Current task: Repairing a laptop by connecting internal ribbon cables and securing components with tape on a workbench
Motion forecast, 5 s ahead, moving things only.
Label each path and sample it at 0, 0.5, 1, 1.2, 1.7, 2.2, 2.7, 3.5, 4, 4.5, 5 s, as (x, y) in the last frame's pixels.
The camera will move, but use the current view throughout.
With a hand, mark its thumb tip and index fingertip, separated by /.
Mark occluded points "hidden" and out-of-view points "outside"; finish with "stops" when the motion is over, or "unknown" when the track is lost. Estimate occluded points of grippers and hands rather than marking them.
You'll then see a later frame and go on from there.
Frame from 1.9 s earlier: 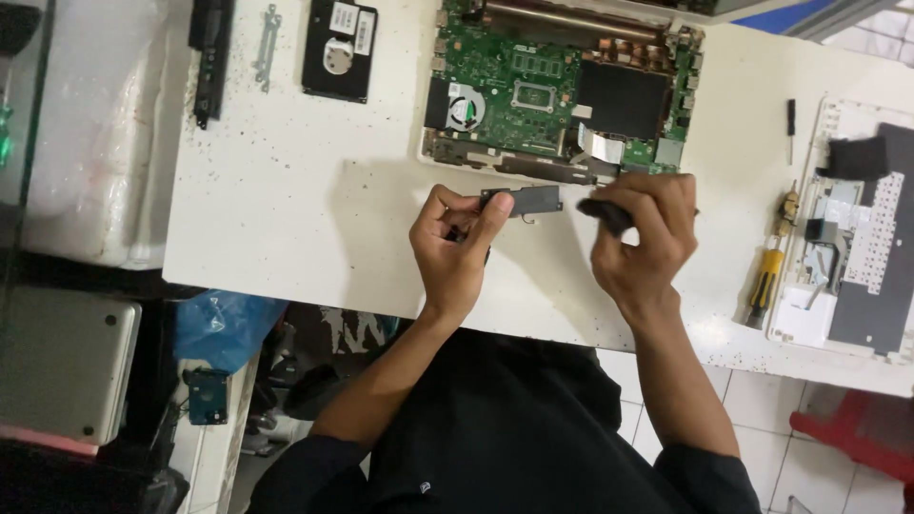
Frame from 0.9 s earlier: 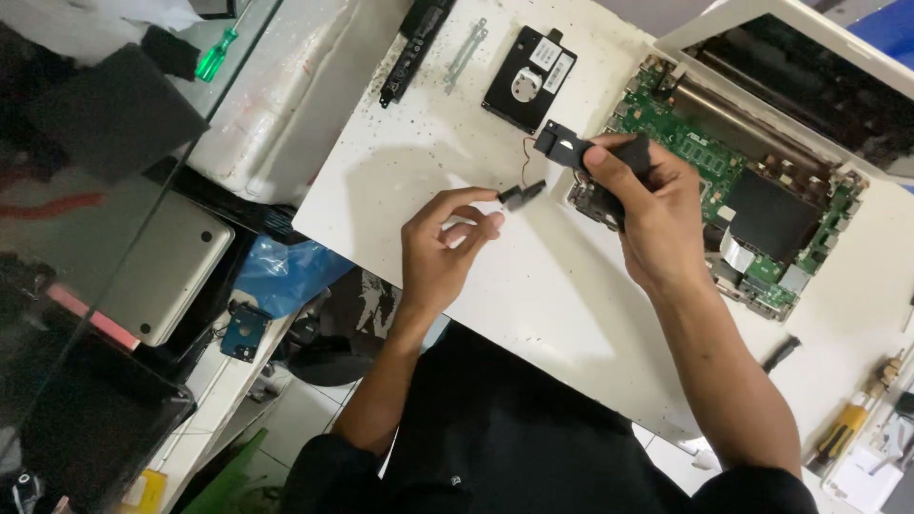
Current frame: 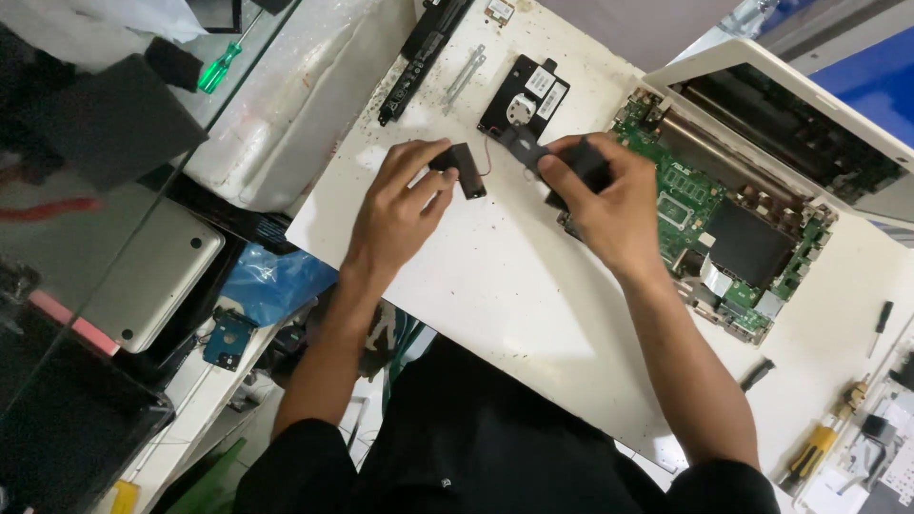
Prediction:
narrow black speaker module: (526, 147) (468, 148) (474, 152) (486, 157) stops
L-shaped black speaker module: (461, 168) (462, 177) (467, 181) (468, 179) (480, 189) stops
black foam pad: (583, 168) (503, 161) (523, 177) (587, 215) (757, 354) (893, 428) (862, 380) stops
small black brush: (757, 376) (757, 376) (757, 376) (757, 376) (757, 376) (757, 376) (757, 376) (704, 282) (705, 281) (702, 283) (707, 297)
silver flat ribbon cable: (714, 277) (714, 277) (714, 277) (714, 277) (714, 277) (746, 298) (752, 300) hidden hidden hidden hidden
left hand: (451, 170)/(450, 178) (448, 193)/(452, 189) (464, 201)/(464, 194) (475, 206)/(470, 197) (729, 314)/(764, 279) (826, 318)/(832, 319) (832, 327)/(839, 336) (818, 311)/(823, 316) (817, 297)/(824, 321) (806, 295)/(816, 316) (811, 290)/(815, 312)
right hand: (538, 172)/(548, 159) (488, 163)/(488, 151) (505, 170)/(509, 155) (568, 207)/(571, 191) (765, 365)/(768, 353) (896, 440)/outside (792, 390)/(815, 396) (751, 300)/(748, 283) (765, 299)/(765, 287) (761, 298)/(769, 314) (757, 311)/(773, 338)

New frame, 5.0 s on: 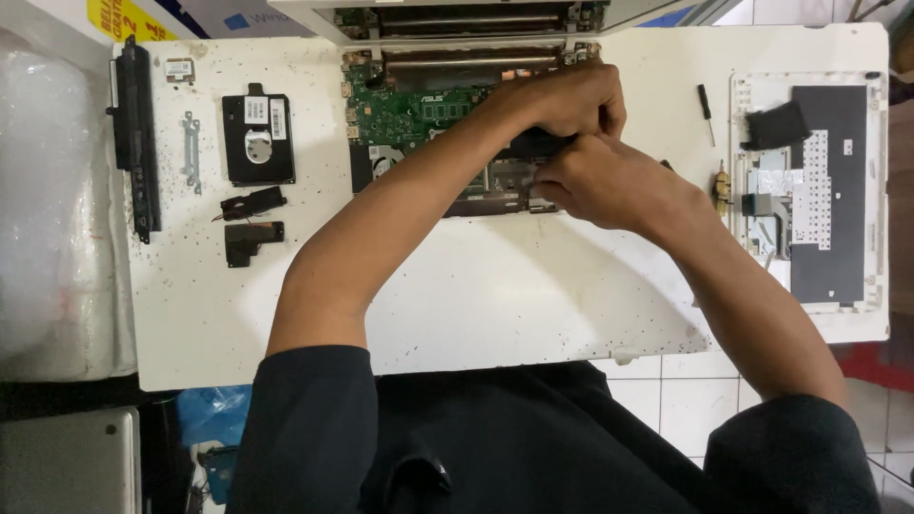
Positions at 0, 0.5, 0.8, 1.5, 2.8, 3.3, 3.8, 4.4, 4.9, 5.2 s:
small black brush: (537, 188) (542, 191) (544, 183) (530, 197) (489, 202) (498, 217) (485, 278) (426, 296) (371, 292) (364, 299)
white laptop with exposed motherboard: (476, 133) (476, 133) (476, 133) (476, 133) (476, 133) (476, 133) (483, 214) (464, 219) stops
left hand: (590, 134)/(604, 153) (602, 142)/(607, 153) (582, 129)/(599, 151) (598, 147)/(610, 156) (427, 106)/(440, 116) (315, 42)/outside (301, 165)/(343, 157) (288, 288)/(307, 231) (258, 338)/(295, 275) (255, 357)/(283, 291)
right hand: (541, 190)/(569, 204) (549, 191)/(586, 211) (547, 189)/(570, 200) (533, 198)/(565, 223) (484, 210)/(507, 221) (499, 219)/(502, 211) (477, 297)/(482, 288) (404, 320)/(402, 310) (339, 317)/(341, 315) (335, 327)/(338, 329)

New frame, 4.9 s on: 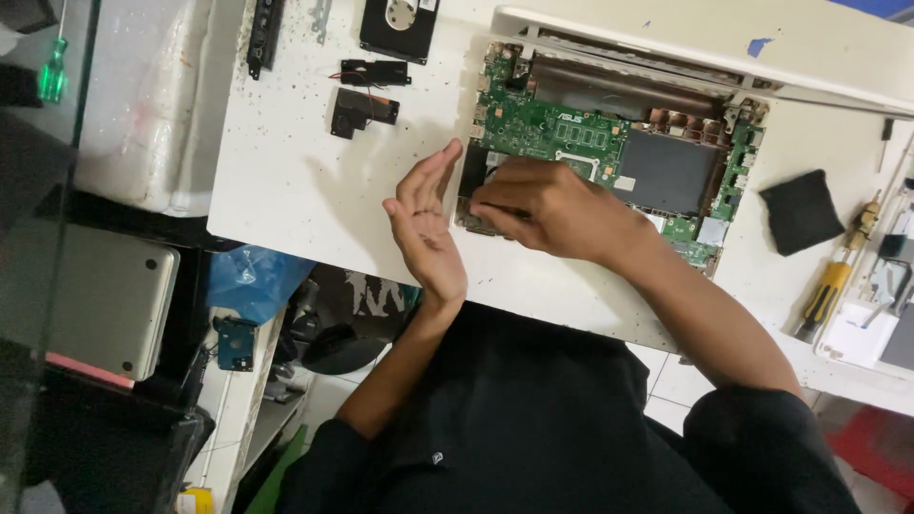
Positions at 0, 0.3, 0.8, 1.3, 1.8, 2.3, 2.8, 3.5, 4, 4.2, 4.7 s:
small black brush: (474, 208) (461, 214) (468, 257) (511, 228) (467, 228) (458, 220) (461, 216) (465, 218) (488, 220) (500, 216) (514, 225)
left hand: (385, 210)/(439, 156) (376, 229)/(423, 170) (373, 226)/(403, 179) (476, 235)/(473, 221) (443, 223)/(451, 212) (443, 242)/(438, 195) (461, 250)/(453, 195) (458, 233)/(456, 209) (461, 232)/(460, 206) (465, 233)/(466, 210) (477, 233)/(485, 220)
right hand: (476, 215)/(471, 215) (464, 225)/(459, 230) (467, 257)/(461, 254) (518, 240)/(516, 195) (474, 233)/(474, 233) (462, 221)/(470, 219) (486, 217)/(482, 220) (485, 210)/(484, 230) (514, 205)/(508, 224) (529, 199)/(529, 220) (539, 215)/(536, 220)

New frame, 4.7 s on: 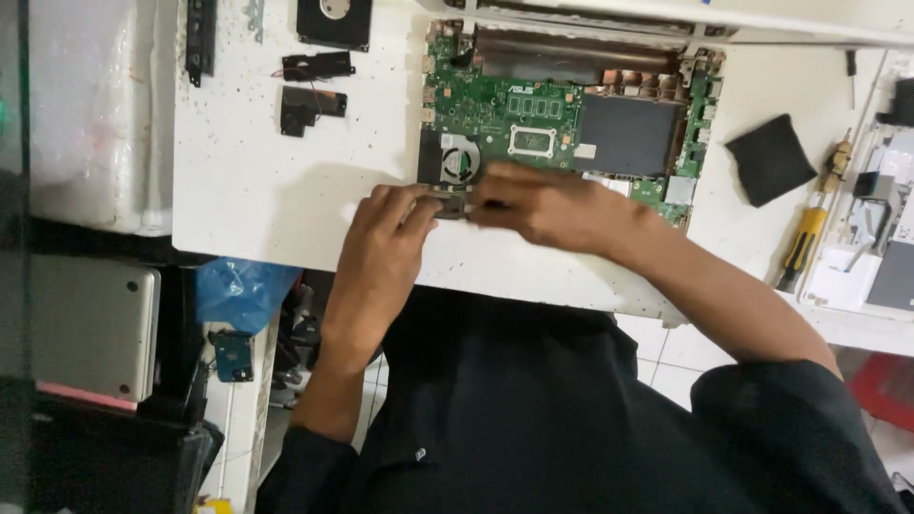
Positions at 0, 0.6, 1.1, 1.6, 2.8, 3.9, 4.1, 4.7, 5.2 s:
small black brush: (474, 208) (511, 217) (580, 208) (559, 218) (638, 186) (635, 194) (646, 223) (654, 215) (733, 242)
left hand: (436, 221)/(442, 207) (482, 224)/(488, 221) (540, 214)/(557, 212) (604, 203)/(597, 214) (671, 195)/(683, 206) (683, 173)/(697, 187) (676, 182)/(690, 189) (684, 173)/(689, 186) (668, 220)/(680, 215)
right hand: (498, 195)/(496, 201) (551, 209)/(548, 225) (590, 235)/(583, 226) (570, 228)/(564, 224) (639, 212)/(641, 218) (644, 207)/(642, 198) (653, 228)/(648, 227) (661, 217)/(671, 232) (726, 249)/(726, 237)

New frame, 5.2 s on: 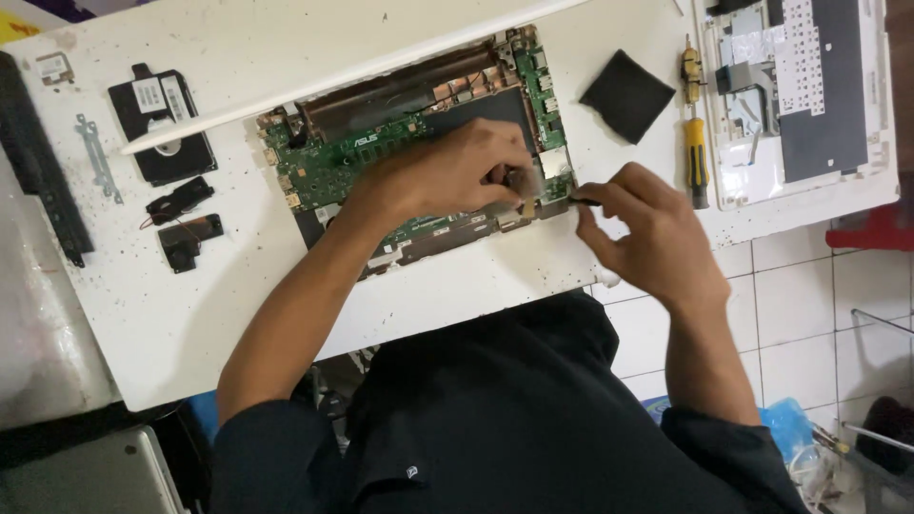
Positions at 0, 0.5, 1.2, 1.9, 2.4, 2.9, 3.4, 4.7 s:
small black brush: (583, 201) (576, 196) (571, 168) (562, 151) (551, 120) (581, 53) (563, 106) (581, 52)
silver flat ribbon cable: (523, 183) (507, 205) (502, 194) stops
left hand: (519, 204)/(526, 195) (499, 205)/(507, 206) (488, 187)/(503, 188) (494, 185)/(488, 194) (487, 191)/(473, 213) (521, 210)/(521, 144) (531, 238)/(535, 189) (550, 174)/(544, 133)
right hand: (579, 210)/(575, 199) (579, 199)/(578, 197) (567, 175)/(576, 172) (558, 172)/(569, 168) (544, 131)/(552, 115) (577, 50)/(574, 46) (576, 115)/(565, 103) (572, 54)/(573, 44)

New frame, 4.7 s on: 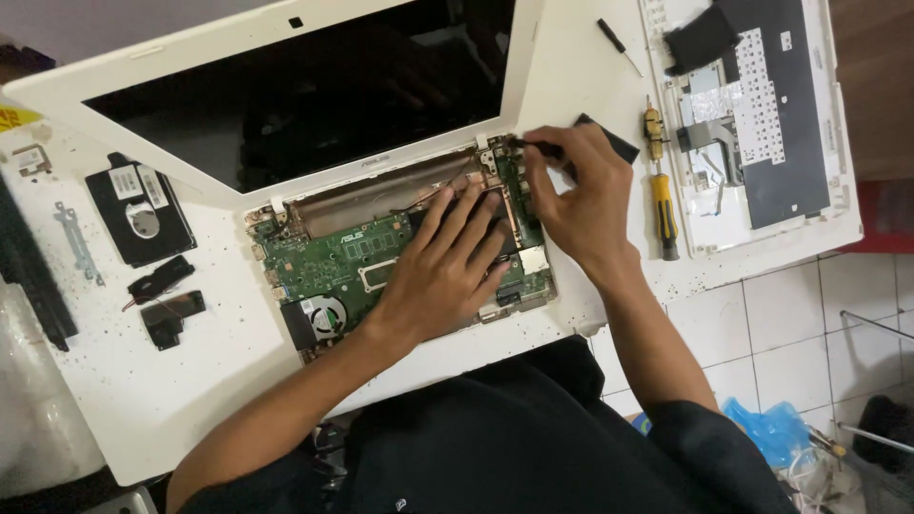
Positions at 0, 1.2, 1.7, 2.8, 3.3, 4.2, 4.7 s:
small black brush: (534, 146) (500, 146) (511, 151) (469, 185) stops
left hand: (512, 260)/(505, 221) (496, 258)/(495, 217) (497, 266)/(493, 220) (462, 238)/(451, 198) stops
right hand: (526, 147)/(526, 139) (510, 146)/(506, 152) (538, 150)/(508, 143) (474, 184)/(476, 176) (472, 184)/(478, 179) (480, 183)/(490, 188) (482, 189)/(482, 185)

